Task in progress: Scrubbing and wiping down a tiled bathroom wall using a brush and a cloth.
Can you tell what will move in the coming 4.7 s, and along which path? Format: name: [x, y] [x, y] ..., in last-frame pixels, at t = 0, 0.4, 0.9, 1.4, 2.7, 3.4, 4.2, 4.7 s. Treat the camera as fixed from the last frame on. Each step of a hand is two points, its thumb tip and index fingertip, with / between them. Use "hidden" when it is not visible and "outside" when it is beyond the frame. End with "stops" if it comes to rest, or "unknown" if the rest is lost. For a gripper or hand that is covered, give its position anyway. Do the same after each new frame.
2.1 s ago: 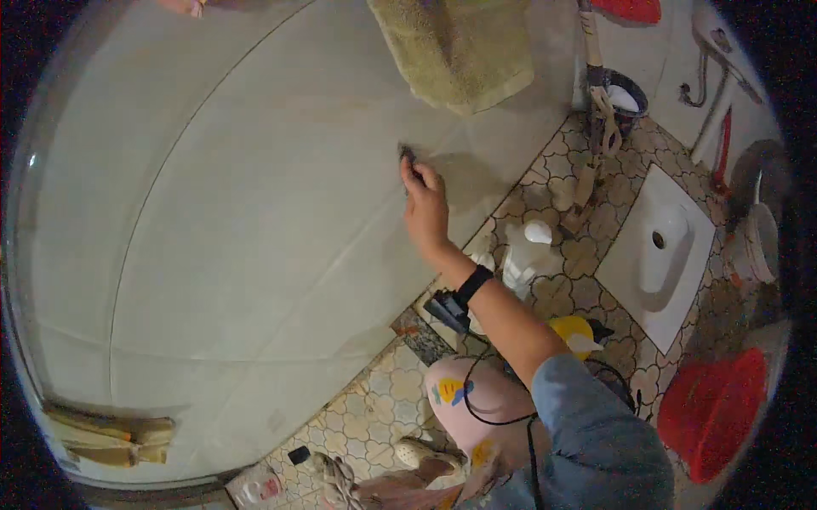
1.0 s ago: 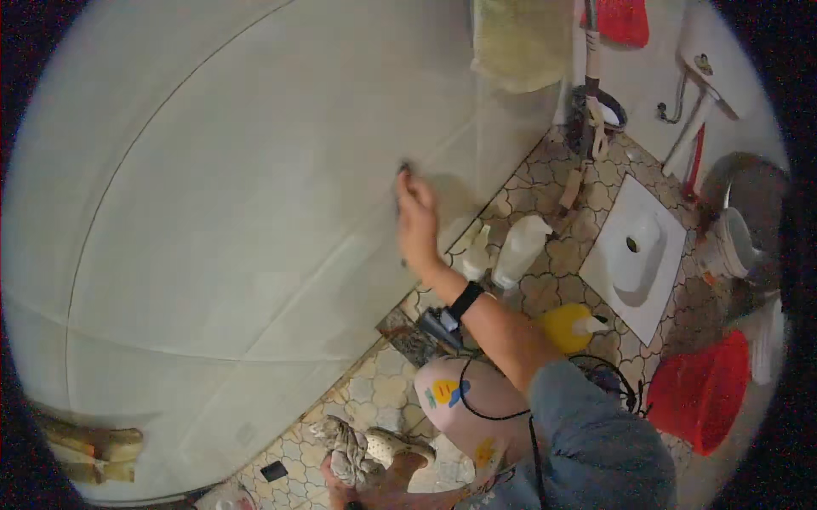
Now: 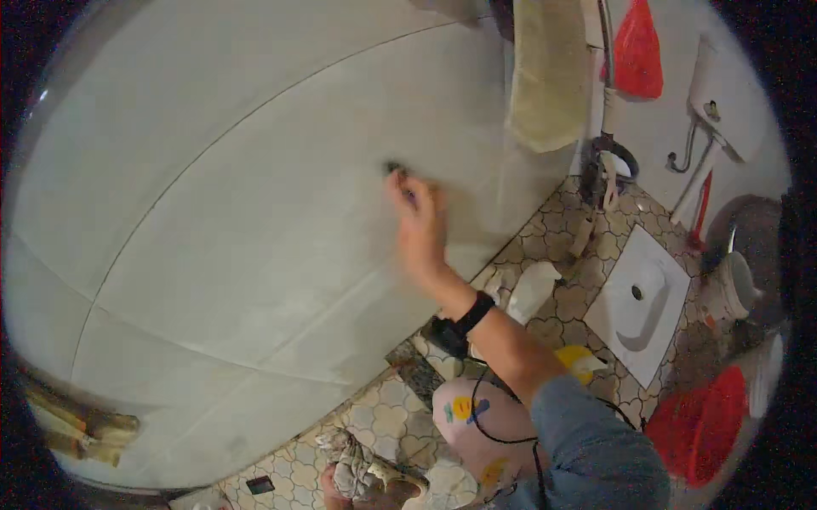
dark steel wool scrubber: [400, 178] [426, 148] [474, 117] [433, 142] outside outside outside [340, 160]
crumpled gray-white cloth: [357, 469] [357, 467] [355, 463] [353, 458] [362, 437] [380, 427] [382, 425] [380, 435]
left hand: [334, 465]/[347, 458] [336, 465]/[348, 457] [342, 457]/[353, 449] [341, 454]/[351, 446] [353, 443]/[360, 431] [372, 436]/[377, 422] [376, 435]/[379, 419] [379, 447]/[382, 430]
right hand: [408, 210]/[393, 173] [427, 190]/[418, 152] [462, 153]/[469, 116] [450, 172]/[445, 132] [456, 24]/outside [445, 24]/outside [456, 22]/outside [359, 194]/[328, 165]

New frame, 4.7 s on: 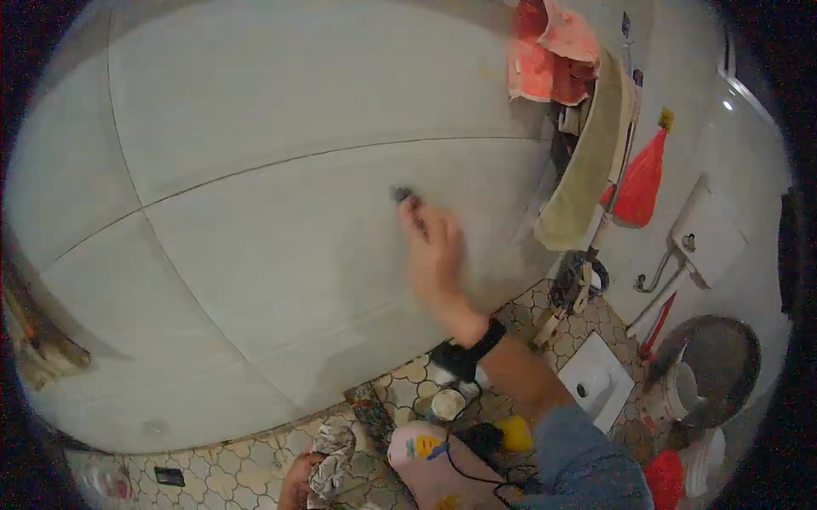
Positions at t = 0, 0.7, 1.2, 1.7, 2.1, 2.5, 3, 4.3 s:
dark steel wool scrubber: [410, 204] [445, 158] [476, 145] [338, 166] [333, 293] [395, 246] [330, 293] [331, 315]
right hand: [412, 236]/[401, 204] [442, 199]/[438, 160] [472, 188]/[468, 148] [365, 197]/[333, 167] [364, 291]/[346, 283] [390, 268]/[383, 251] [358, 303]/[337, 281] [358, 316]/[349, 298]

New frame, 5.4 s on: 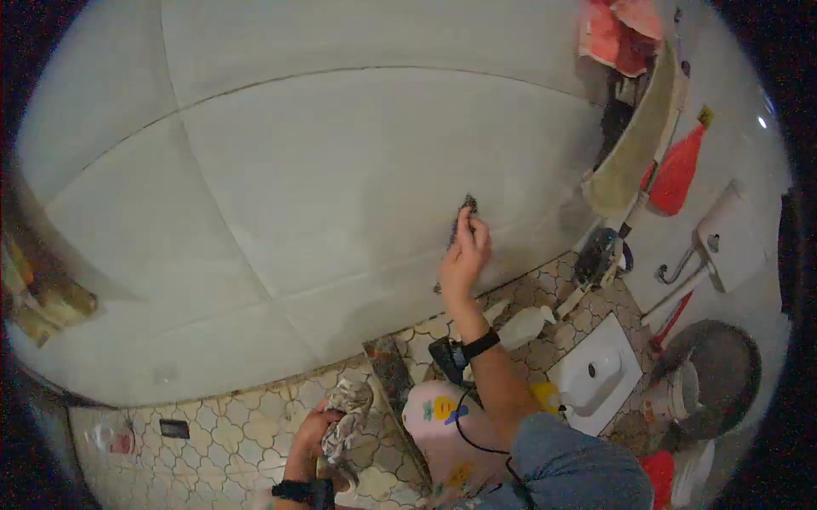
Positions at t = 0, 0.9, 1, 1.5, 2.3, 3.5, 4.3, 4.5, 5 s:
dark steel wool scrubber: [466, 212] [477, 170] [510, 158] [493, 161] [502, 130] [447, 174] [333, 130] [265, 203] [344, 116]
right hand: [448, 242]/[449, 214] [477, 199]/[476, 161] [490, 198]/[490, 163] [494, 193]/[496, 161] [488, 175]/[488, 136] [446, 206]/[436, 171] [355, 170]/[325, 145] [301, 212]/[266, 204] [366, 162]/[336, 136]

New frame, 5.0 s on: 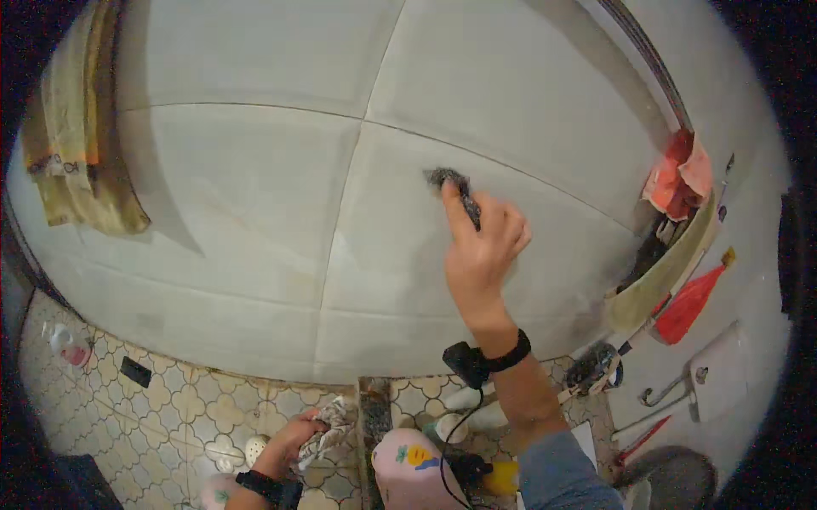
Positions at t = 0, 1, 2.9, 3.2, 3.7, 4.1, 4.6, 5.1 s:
dark steel wool scrubber: [458, 187] [442, 224] [387, 251] [299, 274] [322, 305] [422, 290] [335, 311] [441, 315]
left hand: [328, 429]/[326, 417] [333, 423]/[342, 413] [333, 424]/[345, 406] [336, 422]/[345, 405] [334, 426]/[344, 409] stops
right hand: [460, 231]/[447, 201] [440, 238]/[422, 205] [395, 280]/[372, 261] [319, 293]/[295, 275] [344, 311]/[321, 301] [411, 303]/[409, 283] [343, 325]/[326, 311] [433, 327]/[434, 305]

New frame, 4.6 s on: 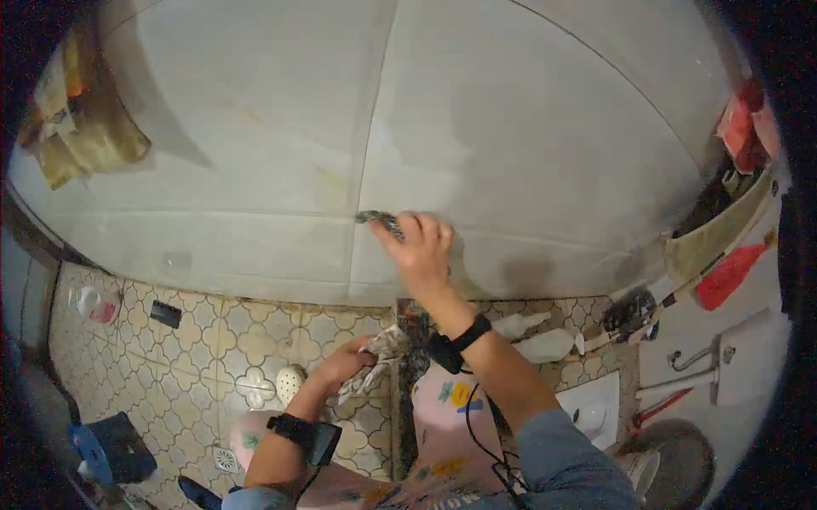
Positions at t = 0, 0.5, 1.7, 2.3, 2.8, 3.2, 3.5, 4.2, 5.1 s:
dark steel wool scrubber: [386, 222] [508, 231] [581, 227] [583, 251] [557, 257] [563, 258] [542, 274] [610, 239] [592, 213]
crumpled gray-white cloth: [374, 361] [373, 357] [360, 364] [363, 368] [364, 367] [357, 368] [372, 368] stops
left hand: [371, 364]/[383, 344] [371, 364]/[384, 341] [355, 361]/[366, 349] [363, 366]/[372, 350] [362, 368]/[370, 357] [357, 364]/[362, 355] [374, 365]/[377, 352] [371, 370]/[376, 359] [366, 372]/[376, 358]
right hand: [394, 239]/[374, 222] [497, 245]/[502, 219] [558, 242]/[586, 221] [583, 251]/[607, 239] [556, 257]/[579, 250] [571, 254]/[585, 247] [565, 260]/[572, 255] [591, 244]/[616, 232] [577, 237]/[592, 207]

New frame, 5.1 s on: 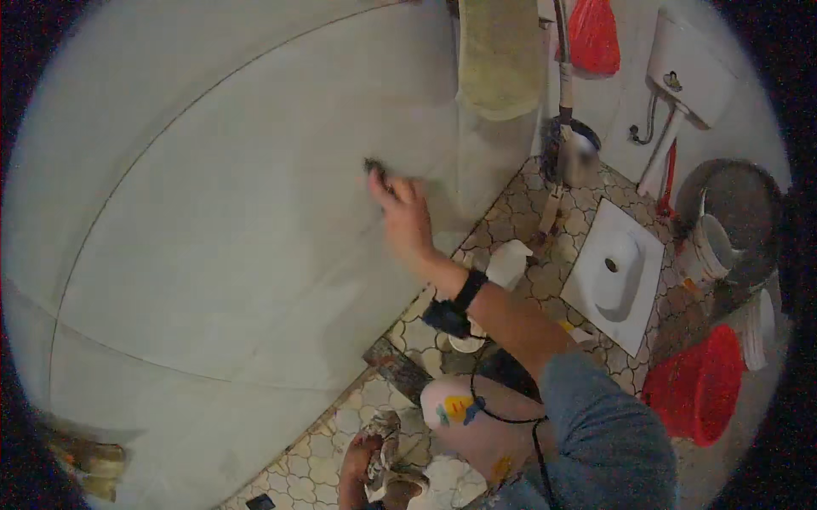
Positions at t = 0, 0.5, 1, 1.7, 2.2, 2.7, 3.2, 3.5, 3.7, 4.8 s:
dark steel wool scrubber: [378, 173] [387, 191] [324, 188] [401, 81] [384, 53] [292, 261] [249, 350] [265, 358] [247, 361] [227, 342]
crumpled gray-white cloth: [382, 442] [381, 443] [380, 440] [382, 439] [383, 438] [384, 435] [385, 424] stops
left hand: [378, 444]/[379, 426] [378, 442]/[378, 423] [377, 441]/[377, 422] [380, 441]/[380, 424] [383, 439]/[380, 421] [383, 437]/[383, 420] [385, 427]/[381, 411] stops
right hand: [393, 204]/[369, 172] [405, 198]/[386, 172] [347, 196]/[318, 172] [409, 128]/[398, 88] [394, 96]/[384, 50] [319, 273]/[287, 265] [271, 345]/[245, 347] [279, 363]/[259, 367] [275, 365]/[251, 366] [258, 351]/[230, 356]

